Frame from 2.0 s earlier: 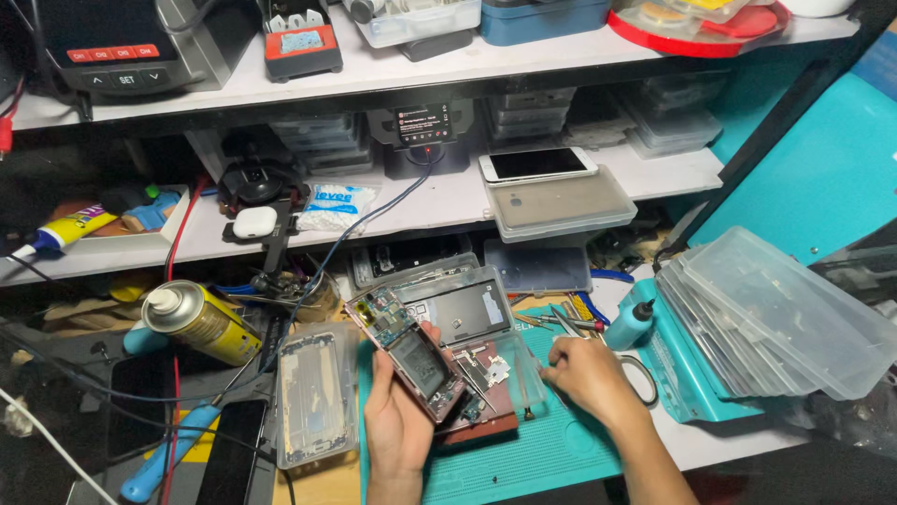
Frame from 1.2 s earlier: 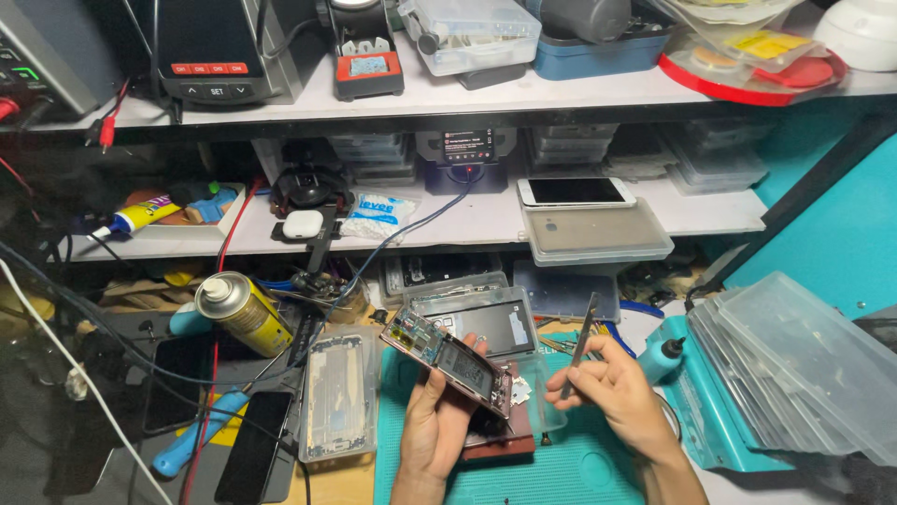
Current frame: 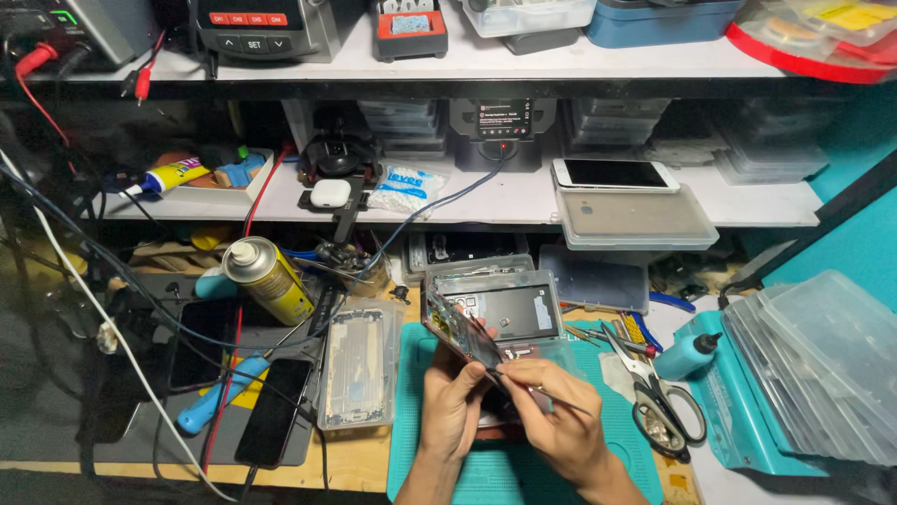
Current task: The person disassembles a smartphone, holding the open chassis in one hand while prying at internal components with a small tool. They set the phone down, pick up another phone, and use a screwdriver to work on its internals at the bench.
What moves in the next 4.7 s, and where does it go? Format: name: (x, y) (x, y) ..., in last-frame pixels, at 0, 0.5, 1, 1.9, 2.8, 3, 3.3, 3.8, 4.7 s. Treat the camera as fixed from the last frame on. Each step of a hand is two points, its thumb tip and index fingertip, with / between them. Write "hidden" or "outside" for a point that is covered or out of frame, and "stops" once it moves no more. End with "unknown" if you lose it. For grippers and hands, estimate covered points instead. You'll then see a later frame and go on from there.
open pink smartphone chassis: (467, 341) (471, 343) (460, 336) (487, 358) (420, 335) (433, 338) (440, 337) (466, 330) (442, 346)
flat rectangular phone battery: (478, 342) (482, 345) (485, 339) (511, 345) (545, 367) (544, 370) (539, 378) stops
flat metal pry tool: (544, 393) (553, 369) (536, 417) (577, 356) (606, 346) (606, 349) (588, 356) (614, 363) hidden
metal tweezers: (512, 383) (512, 383) (512, 383) (512, 383) (512, 383) (512, 383) (512, 383) (512, 383) (502, 353)
left hand: (478, 362)/(469, 322) (484, 362)/(476, 323) (485, 357)/(454, 311) (493, 375)/(488, 327) (395, 342)/(429, 311) (405, 339)/(450, 313) (411, 335)/(460, 312) (439, 328)/(479, 306) (416, 349)/(434, 334)
right hand: (509, 382)/(512, 371) (515, 374)/(512, 364) (509, 385)/(512, 374) (537, 353)/(535, 342) (568, 356)/(570, 352) (566, 359)/(568, 358) (563, 362)/(567, 360) (606, 372)/(617, 374) (510, 367)/(521, 363)

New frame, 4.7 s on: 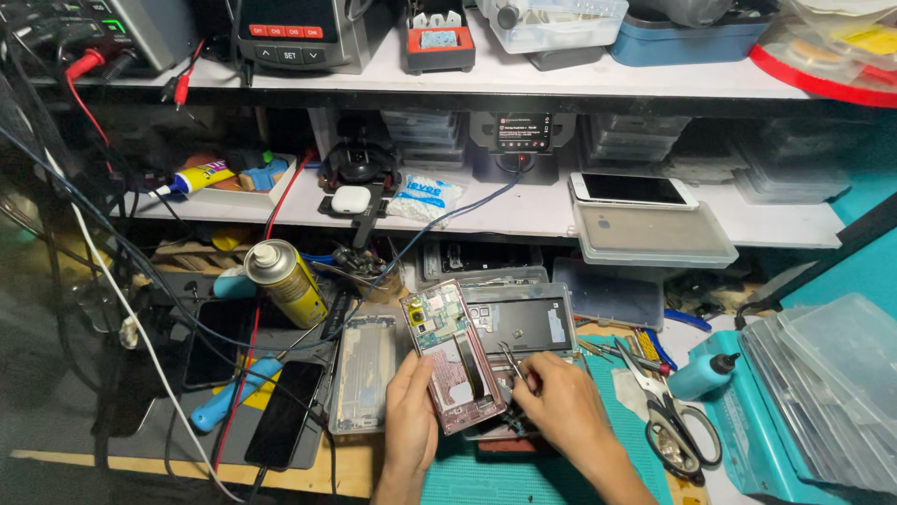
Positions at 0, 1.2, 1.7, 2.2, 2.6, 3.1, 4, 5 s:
open pink smartphone chassis: (453, 355) (477, 328) (474, 335) (483, 335) (489, 334) (484, 335) (466, 340) (489, 349)
metal tweezers: (514, 365) (579, 340) (581, 353) (584, 359) (590, 356) (585, 358) (603, 336) (561, 360)
left hand: (427, 357)/(444, 343) (517, 381)/(517, 383) (479, 355)/(502, 350) (475, 342)/(494, 332) (495, 353)/(509, 340) (511, 355)/(512, 348) (472, 350)/(477, 339) (486, 350)/(493, 334)
right hand: (519, 380)/(531, 376) (556, 342)/(544, 349) (556, 351)/(535, 350) (561, 355)/(546, 348) (568, 351)/(548, 345) (560, 351)/(541, 351) (591, 343)/(580, 325) (563, 376)/(563, 362)

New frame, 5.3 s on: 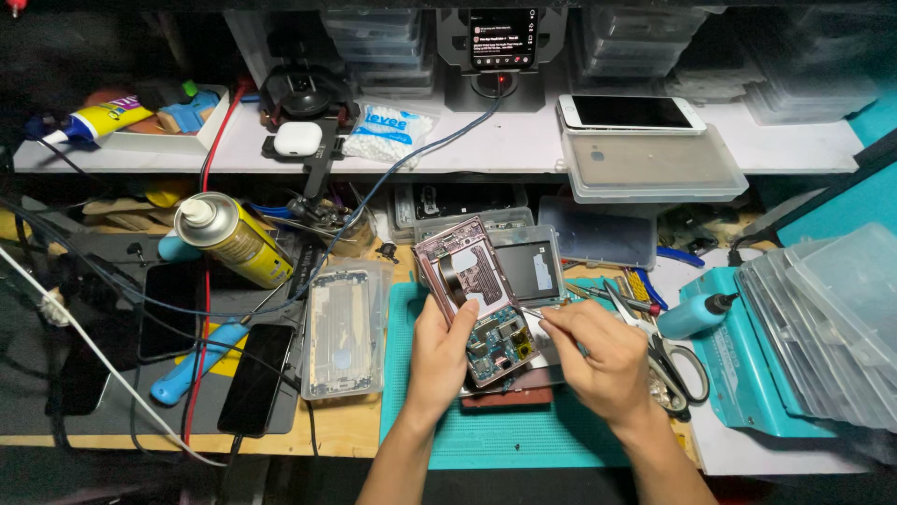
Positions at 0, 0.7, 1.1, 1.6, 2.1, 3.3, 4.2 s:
open pink smartphone chassis: (475, 302) (481, 312) (481, 313) (500, 318) (487, 315) (452, 290) (451, 290)
metal tweezers: (548, 320) (541, 328) (537, 330) (557, 337) (559, 332) (527, 341) (530, 340)
left hand: (472, 301)/(479, 284) (481, 309)/(485, 290) (479, 308)/(484, 286) (491, 324)/(493, 313) (485, 314)/(491, 292) (447, 296)/(445, 283) (449, 299)/(448, 288)
right hand: (548, 324)/(548, 311) (548, 332)/(544, 322) (544, 335)/(541, 326) (556, 340)/(553, 334) (561, 334)/(558, 327) (531, 352)/(529, 332) (526, 344)/(523, 335)

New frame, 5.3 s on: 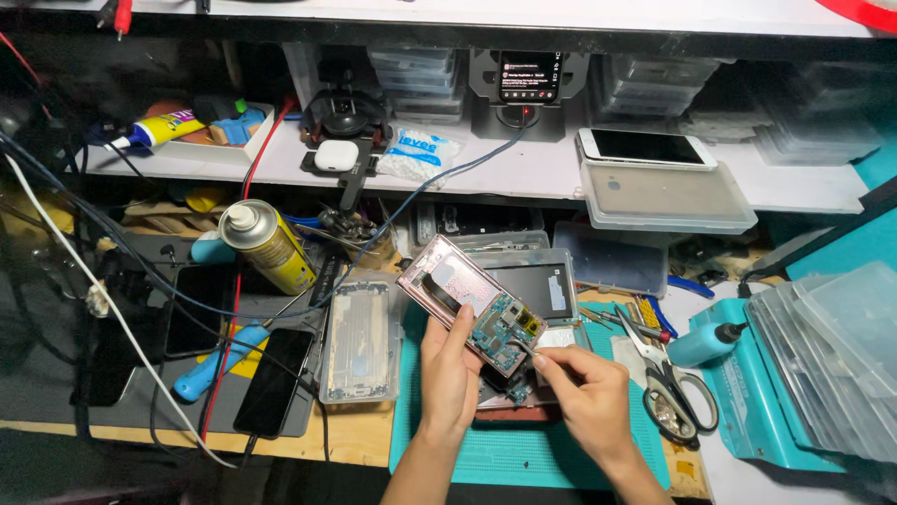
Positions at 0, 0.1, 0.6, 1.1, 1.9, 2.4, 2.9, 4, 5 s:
open pink smartphone chassis: (471, 304) (473, 304) (477, 304) (472, 304) (428, 302) (441, 315) stops
metal tweezers: (542, 359) (544, 359) (547, 355) (544, 354) (546, 348) (545, 344) (544, 340) (545, 347) (538, 353)
left hand: (465, 310)/(466, 287) (492, 327)/(471, 288) (487, 347)/(477, 292) (481, 344)/(470, 289) (470, 327)/(485, 306) (485, 335)/(495, 312) (487, 339)/(493, 311) (467, 337)/(497, 324) (459, 326)/(496, 310)
right hand: (541, 360)/(539, 353) (541, 358)/(541, 351) (548, 358)/(546, 352) (541, 355)/(542, 346) (549, 358)/(551, 343) (538, 342)/(543, 333) (536, 341)/(541, 332) (542, 349)/(543, 342) (541, 361)/(543, 357)

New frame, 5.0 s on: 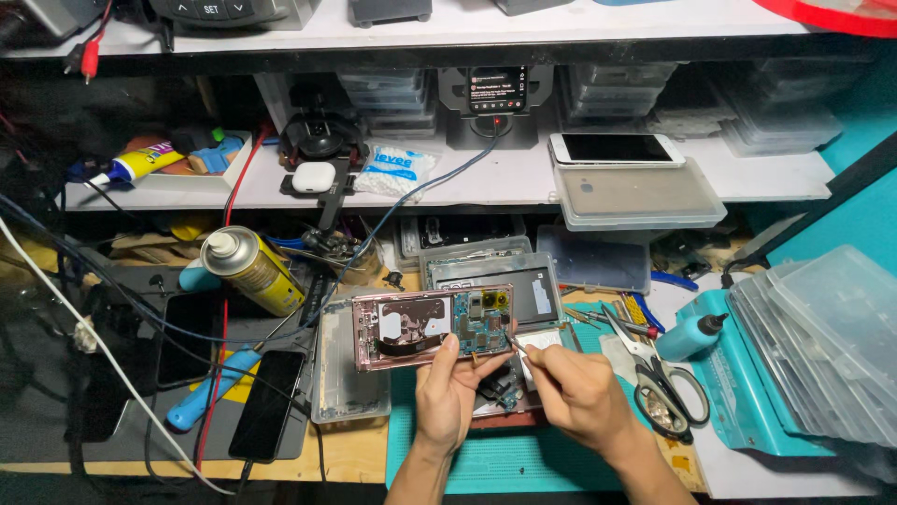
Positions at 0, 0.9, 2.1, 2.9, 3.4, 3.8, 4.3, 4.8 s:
open pink smartphone chassis: (433, 327) (440, 308) (439, 307) (440, 311) (440, 315) (437, 324) stops
left hand: (449, 336)/(485, 317) (444, 320)/(481, 316) (441, 320)/(479, 315) (443, 321)/(482, 313) (451, 325)/(471, 312) stops
right hand: (532, 365)/(533, 361) (540, 378)/(540, 369) (531, 379)/(532, 371) (527, 375)/(529, 369) (541, 353)/(544, 345) (536, 350)/(540, 343) (536, 350)/(539, 344) (536, 354)/(535, 348)

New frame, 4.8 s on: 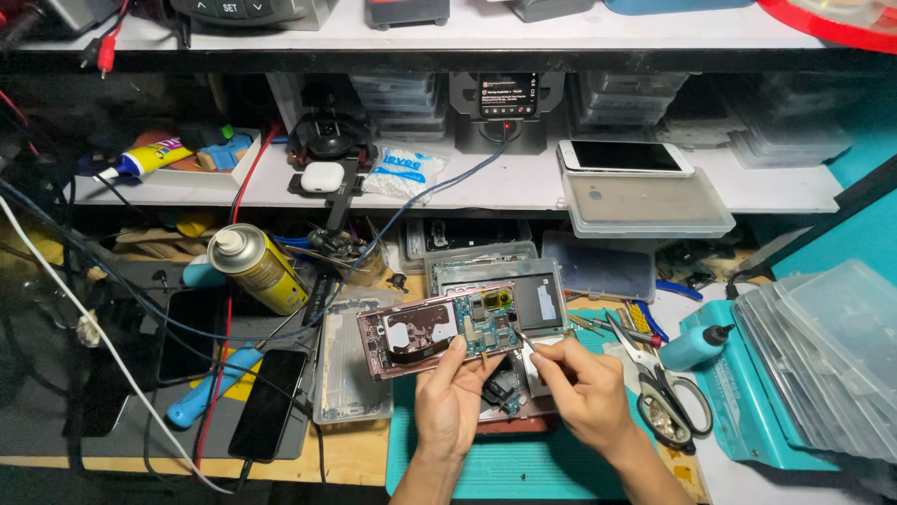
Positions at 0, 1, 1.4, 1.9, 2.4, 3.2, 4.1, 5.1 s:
open pink smartphone chassis: (439, 330) (434, 326) (432, 331) (431, 340) (421, 333) (423, 332) (406, 331) (409, 338)
metal tweezers: (535, 351) (541, 356) (538, 355) (525, 350) (537, 355) (524, 356) (578, 343) (528, 351)
left hand: (458, 340)/(470, 318) (445, 335)/(458, 321) (451, 340)/(462, 317) (452, 345)/(458, 323) (439, 338)/(447, 317) (443, 338)/(452, 316) (425, 334)/(425, 307) (424, 346)/(441, 324)
right hand: (539, 360)/(537, 354) (539, 365)/(543, 362) (535, 361)/(540, 358) (528, 361)/(532, 359) (532, 358)/(541, 355) (524, 360)/(531, 356) (573, 342)/(580, 345) (524, 358)/(525, 338)

